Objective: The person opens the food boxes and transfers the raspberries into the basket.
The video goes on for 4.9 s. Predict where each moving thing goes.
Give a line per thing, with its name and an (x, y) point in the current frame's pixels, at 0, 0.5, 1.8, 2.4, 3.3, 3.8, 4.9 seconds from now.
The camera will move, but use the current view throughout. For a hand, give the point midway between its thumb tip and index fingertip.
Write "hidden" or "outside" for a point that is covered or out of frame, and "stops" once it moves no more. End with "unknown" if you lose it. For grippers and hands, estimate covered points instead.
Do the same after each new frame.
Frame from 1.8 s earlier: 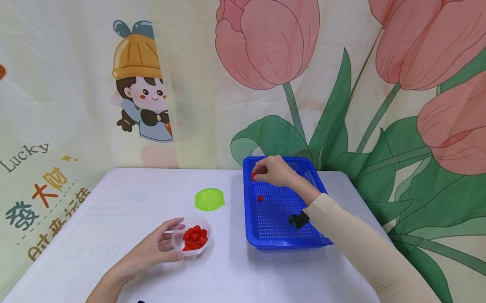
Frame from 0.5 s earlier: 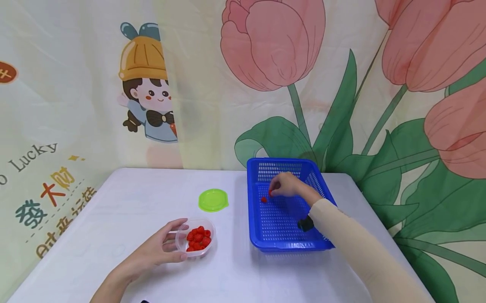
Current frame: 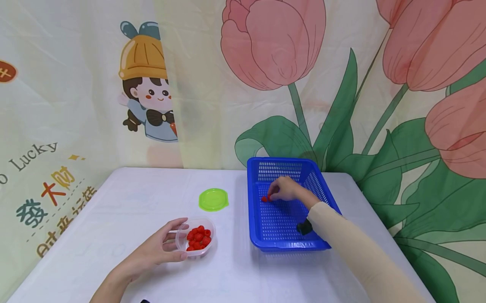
right hand: (257, 196) (257, 196) (250, 187) (225, 196) (193, 215) (188, 219) (188, 229)

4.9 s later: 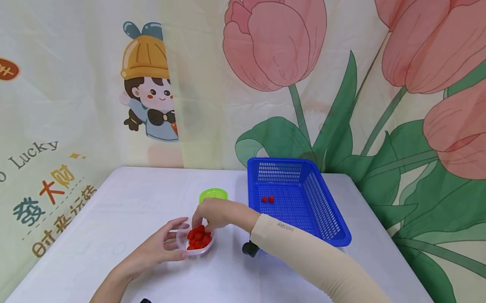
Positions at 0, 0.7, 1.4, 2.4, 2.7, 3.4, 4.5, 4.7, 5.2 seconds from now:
red raspberry: hidden (202, 230) (204, 225) (248, 191) (263, 185) (276, 186) (277, 197) stops
right hand: (188, 229) (191, 229) (192, 225) (234, 192) (250, 186) (264, 186) (265, 196) stops

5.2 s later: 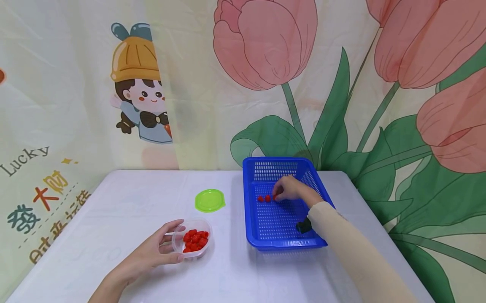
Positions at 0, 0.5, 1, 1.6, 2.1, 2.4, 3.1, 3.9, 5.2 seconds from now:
right hand: (262, 197) (262, 197) (258, 186) (226, 195) (203, 209) (193, 218) (183, 233) (181, 237) (180, 238)

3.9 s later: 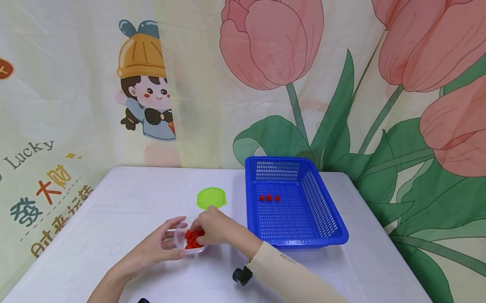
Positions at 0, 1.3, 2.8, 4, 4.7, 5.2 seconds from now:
red raspberry: hidden (196, 237) (233, 193) (280, 179) (283, 190) (283, 193)
right hand: (183, 234) (182, 235) (220, 194) (267, 180) (270, 189) (270, 192)

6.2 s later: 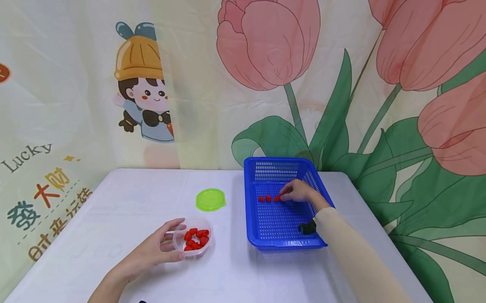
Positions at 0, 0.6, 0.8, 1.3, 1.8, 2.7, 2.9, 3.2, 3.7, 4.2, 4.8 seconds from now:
right hand: (268, 195) (267, 196) (267, 196) (267, 195) (267, 190) (253, 178) (244, 178) (229, 183) (208, 200) (194, 219) (188, 229)

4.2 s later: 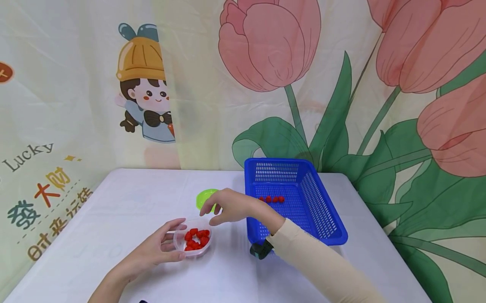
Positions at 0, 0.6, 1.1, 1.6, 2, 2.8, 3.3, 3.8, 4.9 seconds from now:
red raspberry: hidden hidden hidden hidden hidden (199, 240) (197, 237) (216, 215) (275, 184)
right hand: (195, 219) (189, 229) (189, 234) (188, 237) (189, 239) (188, 241) (188, 235) (203, 214) (261, 184)

